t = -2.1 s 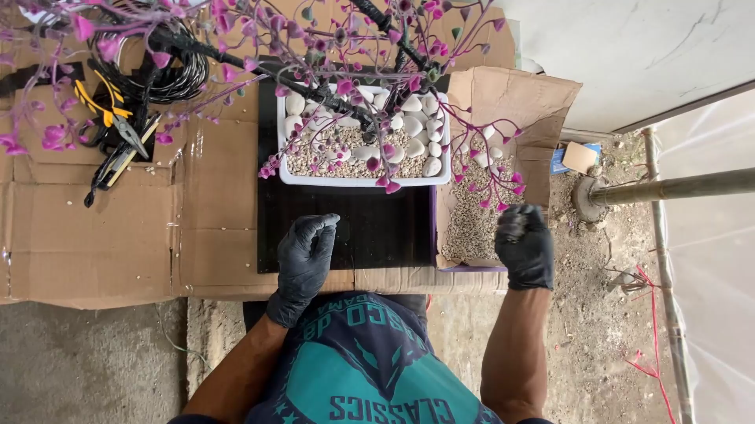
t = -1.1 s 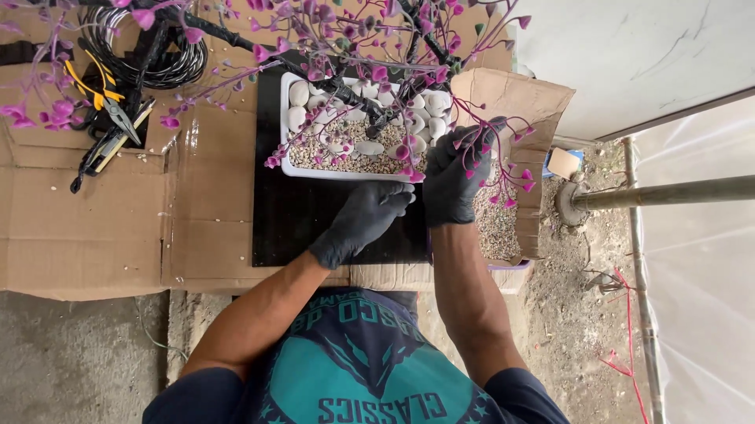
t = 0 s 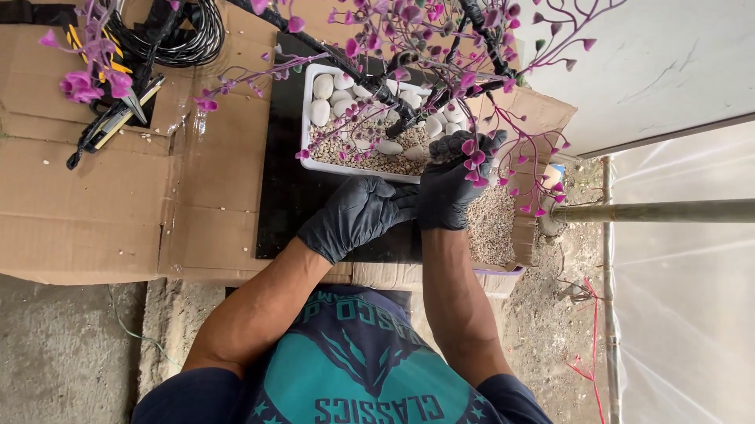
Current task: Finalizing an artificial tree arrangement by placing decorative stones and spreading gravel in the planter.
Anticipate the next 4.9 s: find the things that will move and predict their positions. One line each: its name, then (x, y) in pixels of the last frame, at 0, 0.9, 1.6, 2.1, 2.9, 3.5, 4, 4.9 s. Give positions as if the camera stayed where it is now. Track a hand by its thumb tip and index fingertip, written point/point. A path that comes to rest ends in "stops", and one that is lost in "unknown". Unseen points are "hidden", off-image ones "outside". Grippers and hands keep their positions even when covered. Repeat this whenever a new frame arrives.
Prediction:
handful of gravel: (462, 155) (438, 153) hidden hidden hidden hidden hidden hidden
left hand: (400, 185)/(423, 178) (368, 170)/(391, 161) (368, 183)/(395, 177) (375, 185)/(379, 185) (369, 178)/(398, 168) (365, 181)/(383, 177) (352, 177)/(381, 171) (336, 165)/(379, 172)
right hand: (440, 138)/(488, 138) (476, 150)/(444, 127) (486, 156)/(501, 139) (377, 206)/(398, 157) (377, 200)/(407, 152) (350, 211)/(399, 153) (342, 210)/(379, 157) (342, 229)/(362, 172)

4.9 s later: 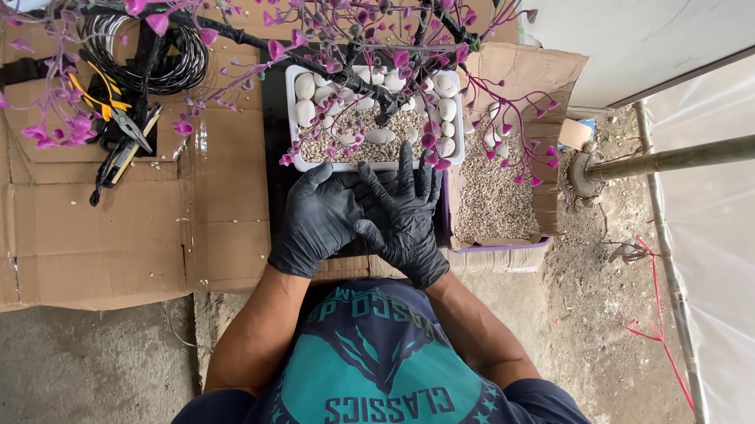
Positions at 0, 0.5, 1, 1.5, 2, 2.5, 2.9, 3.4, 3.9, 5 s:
left hand: (328, 164)/(374, 163) (330, 165)/(372, 156) (327, 156)/(382, 164) (325, 158)/(379, 163) (325, 163)/(381, 164) (328, 160)/(384, 164) (331, 161)/(384, 163) (330, 165)/(382, 166) (326, 162)/(376, 165) (314, 173)/(370, 168)
right hand: (348, 225)/(360, 165) (342, 216)/(355, 153) (376, 201)/(397, 151) (372, 204)/(397, 147) (379, 196)/(400, 138) (385, 199)/(401, 136) (385, 194)/(403, 132) (378, 203)/(396, 144) (378, 200)/(395, 148) (370, 202)/(401, 145)

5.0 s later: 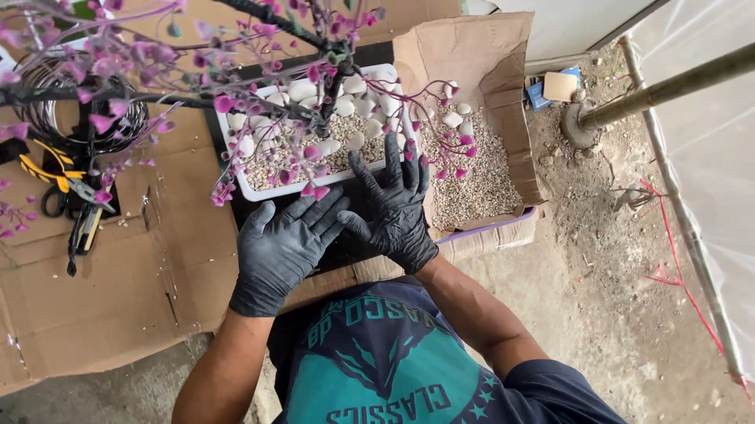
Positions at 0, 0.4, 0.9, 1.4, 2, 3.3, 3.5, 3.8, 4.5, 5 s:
handful of gravel: hidden hidden hidden hidden hidden (495, 176) (505, 170) (494, 179) (292, 245) (282, 137)
left hand: (261, 206)/(320, 187) (267, 210)/(326, 187) (261, 215)/(316, 190) (246, 214)/(298, 187) (283, 226)/(324, 206) (292, 218)/(321, 206) (297, 217)/(328, 209) (295, 211)/(326, 202) (255, 196)/(295, 199) (241, 192)/(308, 185)
right hand: (332, 218)/(349, 155) (344, 206)/(367, 145) (354, 193)/(383, 131) (343, 202)/(363, 139) (440, 186)/(456, 149) (487, 158)/(486, 172) (508, 144)/(513, 156) (495, 153)/(503, 163) (266, 218)/(287, 242) (276, 139)/(261, 136)

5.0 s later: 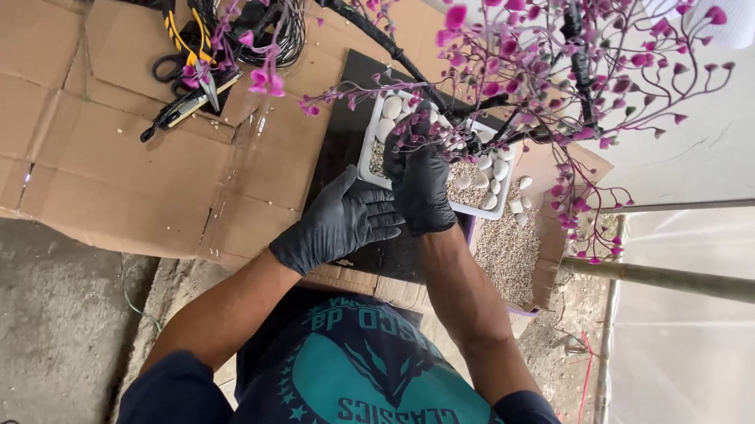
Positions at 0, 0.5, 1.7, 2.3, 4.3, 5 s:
handful of gravel: (409, 141) (420, 135) (423, 135) (422, 142) hidden hidden
left hand: (351, 163)/(398, 190) (356, 146)/(404, 184) (363, 133)/(407, 181) (365, 137)/(407, 177) (551, 261)/(535, 225) (383, 216)/(386, 175)
right hand: (403, 140)/(393, 130) (443, 154)/(411, 134) (439, 113)/(436, 105) (434, 129)/(427, 128) (572, 268)/(567, 248) (475, 247)/(512, 228)

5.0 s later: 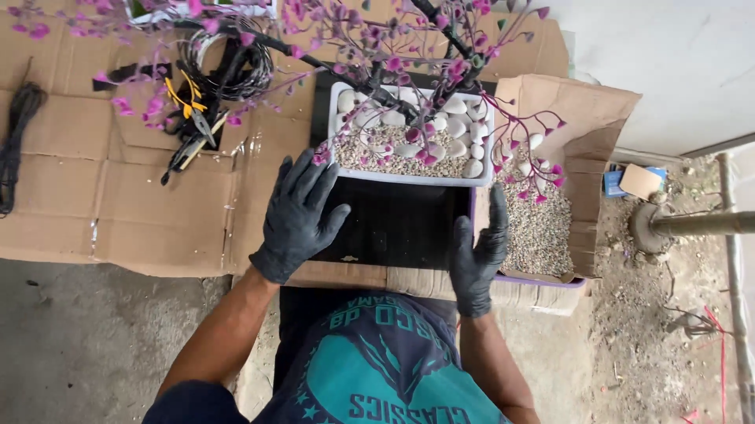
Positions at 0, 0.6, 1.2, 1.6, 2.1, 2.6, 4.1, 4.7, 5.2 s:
left hand: (350, 205)/(338, 165) (353, 164)/(325, 123) (340, 168)/(325, 129) (362, 181)/(342, 130) (373, 180)/(354, 137) (380, 188)/(358, 136) (356, 174)/(331, 143) (381, 183)/(359, 128) (375, 183)/(372, 140)
right hand: (460, 219)/(494, 191) (330, 209)/(354, 145) (331, 200)/(344, 141) (349, 206)/(372, 143) (371, 218)/(398, 170) (366, 213)/(392, 168) (335, 223)/(355, 163) (353, 212)/(378, 157) (358, 209)/(385, 155)

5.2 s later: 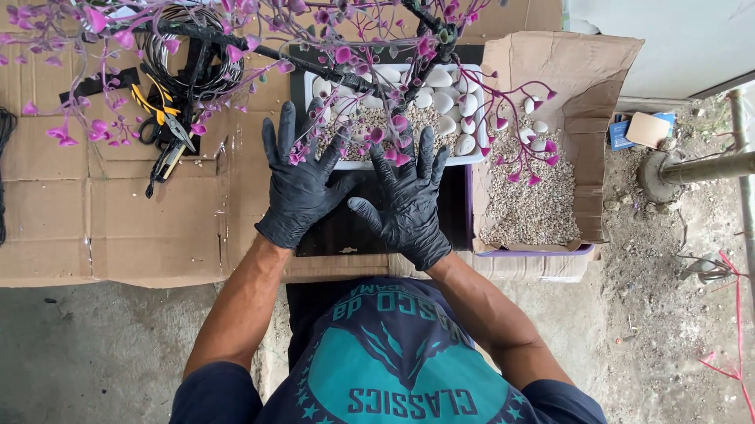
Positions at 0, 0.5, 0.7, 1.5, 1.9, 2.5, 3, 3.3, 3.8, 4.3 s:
left hand: (362, 173)/(353, 129) (368, 171)/(357, 126) (364, 173)/(349, 128) (373, 184)/(359, 144) (362, 181)/(329, 137) (363, 184)/(344, 136) (365, 186)/(352, 142) (370, 178)/(364, 135) stops
right hand: (347, 204)/(369, 143) (349, 201)/(372, 141) (351, 206)/(373, 146) (356, 202)/(377, 146) (342, 209)/(364, 146) (338, 200)/(355, 143) (345, 201)/(363, 146) (356, 195)/(373, 146) (363, 196)/(386, 148) (357, 198)/(380, 141)

